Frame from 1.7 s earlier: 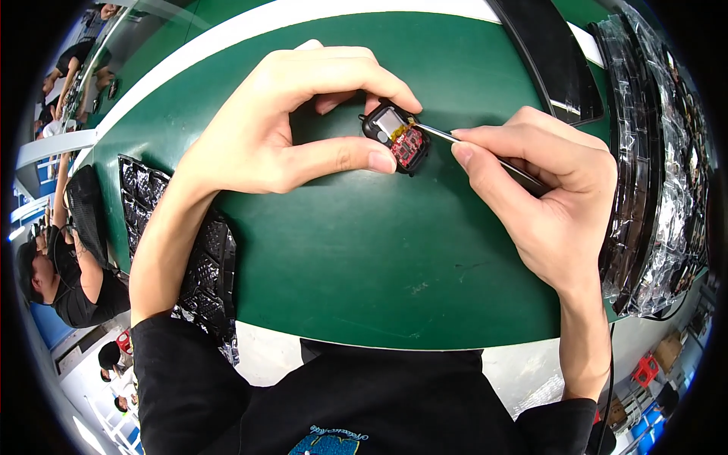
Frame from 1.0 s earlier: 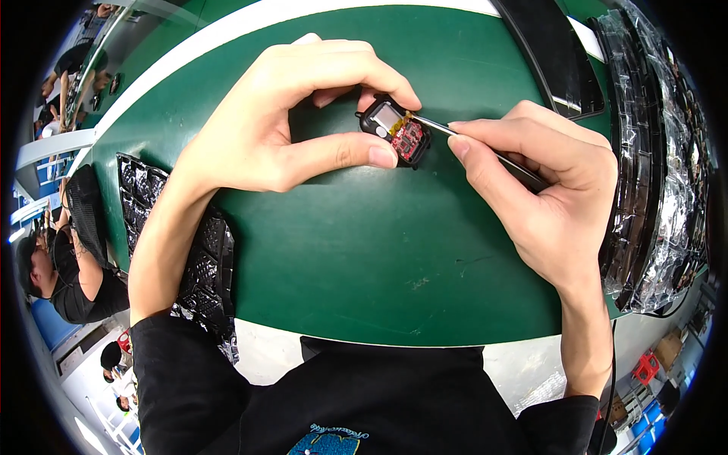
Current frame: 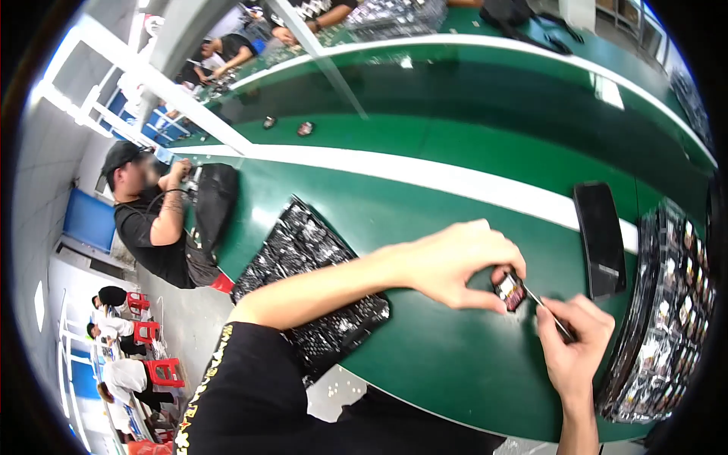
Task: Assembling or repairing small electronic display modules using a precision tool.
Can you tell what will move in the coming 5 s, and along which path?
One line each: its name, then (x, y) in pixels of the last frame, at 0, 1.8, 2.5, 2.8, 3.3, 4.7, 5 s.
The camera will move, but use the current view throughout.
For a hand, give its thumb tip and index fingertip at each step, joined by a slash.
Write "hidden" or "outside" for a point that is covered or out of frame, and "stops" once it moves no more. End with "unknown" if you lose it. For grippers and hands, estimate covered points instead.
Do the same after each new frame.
metal tweezers: (547, 312) (526, 289) (530, 303) (537, 301) (560, 287) (542, 305) (542, 307)
black watch module with red circuit board: (510, 291) (668, 347) stops
black watch module with red circuit board: hidden hidden hidden (330, 125) (503, 237) (506, 284) (506, 282)
left hand: (497, 314)/(518, 281) (648, 350)/(677, 334) (367, 129)/(358, 102) (344, 127)/(330, 110) (489, 259)/(527, 209) (482, 306)/(515, 271) (484, 303)/(514, 265)
right hand: (542, 308)/(545, 300) (525, 295)/(522, 288) (523, 303)/(526, 292) (528, 300)/(531, 289) (555, 288)/(556, 281) (536, 301)/(538, 297) (538, 303)/(540, 289)

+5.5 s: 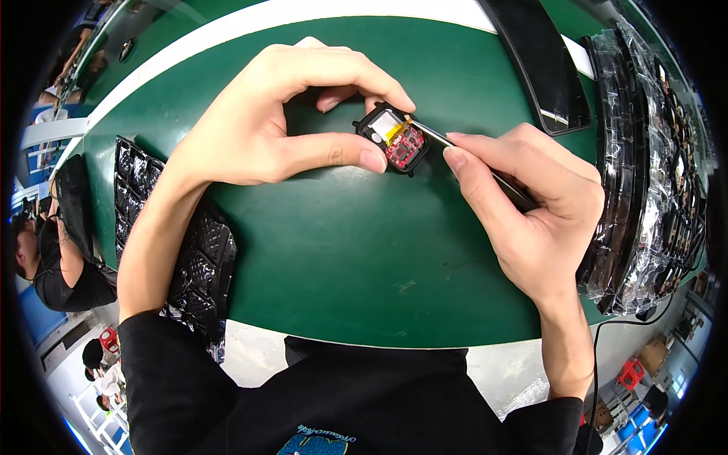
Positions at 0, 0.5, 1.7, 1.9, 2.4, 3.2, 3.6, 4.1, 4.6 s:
metal tweezers: (472, 159) (470, 164) (469, 170) (462, 167) (465, 168) (477, 134) (473, 138) (468, 143) (463, 148)
black watch module with red circuit board: (392, 138) (392, 142) (394, 148) (388, 148) (389, 148) (371, 98) (652, 261) (660, 295) (660, 295)
left hand: (362, 175)/(398, 108) (362, 179)/(399, 117) (370, 187)/(399, 127) (367, 187)/(396, 127) (365, 183)/(394, 128) (351, 129)/(369, 75) (603, 273)/(652, 200) (639, 266)/(673, 269) (198, 9)/outside
right hand: (458, 157)/(456, 138) (458, 163)/(453, 146) (454, 169)/(451, 149) (453, 169)/(445, 149) (453, 166)/(449, 150) (466, 131)/(464, 115) (500, 143)/(496, 97) (434, 154)/(455, 96) (448, 147)/(448, 129)

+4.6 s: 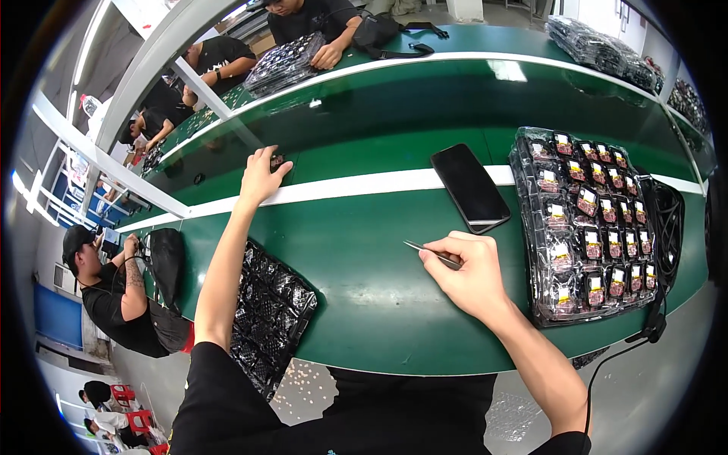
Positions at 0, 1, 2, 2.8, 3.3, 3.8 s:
black watch module with red circuit board: (276, 163) (406, 252) (402, 257) (402, 257) (400, 263) (398, 263)
left hand: (288, 163)/(277, 148) (394, 272)/(410, 233) (391, 284)/(408, 243) (389, 281)/(402, 242) (385, 287)/(400, 249) (388, 287)/(401, 253)

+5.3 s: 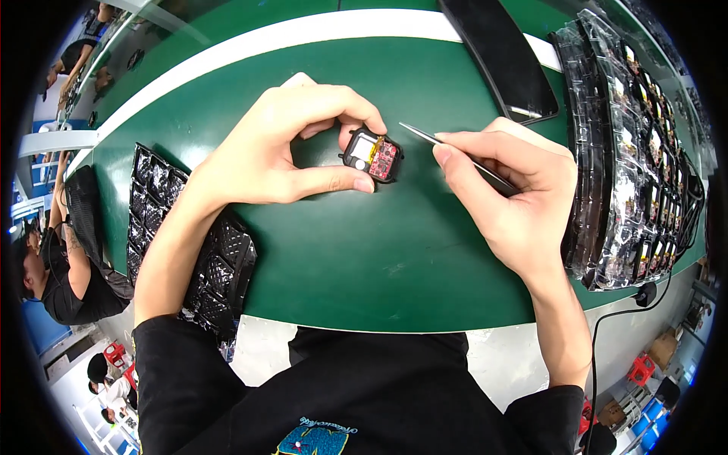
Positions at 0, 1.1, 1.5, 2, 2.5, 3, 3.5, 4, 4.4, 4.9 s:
metal tweezers: (457, 154) (429, 131) (440, 130) (427, 140) (450, 147) (414, 137) (442, 120) (463, 131) (453, 147) (443, 163)
black watch module with red circuit board: (373, 155) (627, 33) (622, 42) (611, 43) (637, 52) stops
black watch module with red circuit board: hidden hidden hidden hidden hidden (162, 37) (351, 106) (374, 112) (379, 142) (381, 152)
left hand: (360, 192)/(381, 130) (595, 44)/(592, 15) (599, 54)/(599, 22) (598, 58)/(595, 20) (216, 23)/(195, 3) (181, 34)/(172, 22) (350, 151)/(372, 76) (369, 142)/(376, 79) (369, 172)/(386, 114) (365, 188)/(386, 129)
right hand: (444, 155)/(442, 141) (429, 130)/(422, 114) (429, 129)/(425, 117) (419, 137)/(419, 123) (440, 145)/(438, 130) (412, 140)/(408, 130) (429, 118)/(427, 108) (451, 129)/(447, 122) (440, 152)/(437, 141) (432, 162)/(429, 153)

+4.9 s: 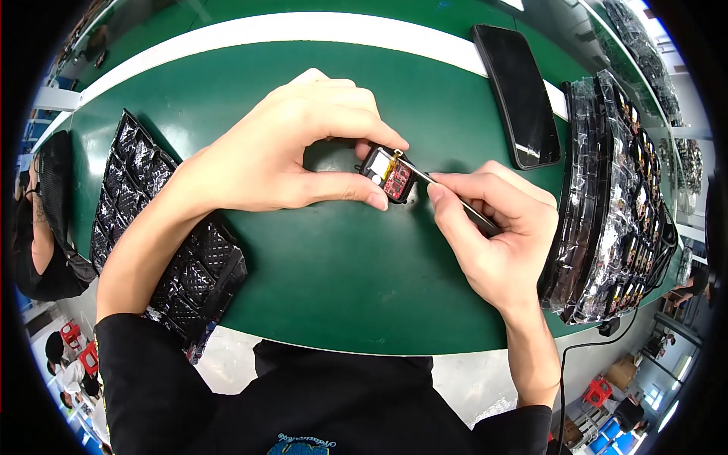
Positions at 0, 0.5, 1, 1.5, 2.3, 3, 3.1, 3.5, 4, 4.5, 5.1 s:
metal tweezers: (448, 193) (453, 190) (448, 188) (446, 193) (457, 186) (451, 167) (446, 169) (436, 166) (444, 166) (441, 185) (483, 166)
black watch module with red circuit board: (388, 173) (390, 165) (386, 169) (384, 172) (379, 170) (426, 38) (538, 71) (614, 121) (630, 144) stops
left hand: (365, 207)/(397, 150) (367, 199)/(394, 144) (358, 206)/(393, 147) (358, 205)/(398, 150) (358, 204)/(392, 148) (404, 70)/(416, 24) (518, 106)/(521, 52) (604, 129)/(617, 110) (590, 93)/(617, 74) (161, 23)/(151, 12) (352, 113)/(388, 54)
right hand: (436, 191)/(437, 181) (441, 190)/(446, 171) (442, 190)/(439, 172) (436, 191)/(434, 176) (449, 188)/(446, 170) (444, 165)/(441, 151) (441, 167)/(435, 155) (437, 167)/(430, 152) (438, 167)/(437, 153) (431, 182)/(433, 166) (470, 164)/(472, 151)

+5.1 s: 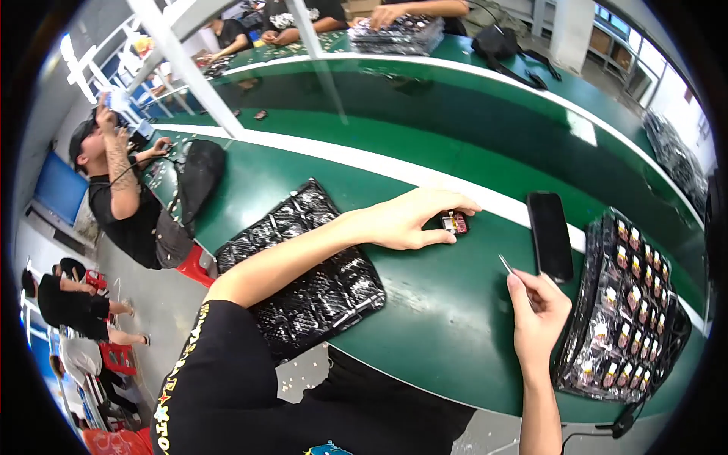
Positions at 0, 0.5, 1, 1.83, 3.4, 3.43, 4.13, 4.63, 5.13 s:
metal tweezers: (519, 281) (511, 285) (504, 292) (501, 291) (496, 292) (496, 292) (506, 289) (503, 279) (496, 276)
black watch module with red circuit board: (454, 222) (472, 259) (470, 273) (470, 271) (465, 275) (465, 275) (464, 272) (453, 247) (605, 285)
left hand: (453, 241)/(478, 210) (453, 271)/(484, 243) (453, 288)/(479, 263) (451, 285)/(475, 259) (447, 287)/(469, 267) (448, 287)/(469, 267) (444, 286)/(472, 261) (444, 265)/(460, 236) (588, 296)/(615, 276)
right hand: (511, 279)/(514, 272) (504, 283)/(505, 274) (500, 288)/(502, 285) (496, 289)/(498, 277) (491, 290)/(491, 281) (491, 290)/(491, 282) (499, 286)/(499, 278) (499, 276)/(500, 269) (495, 276)/(493, 268)

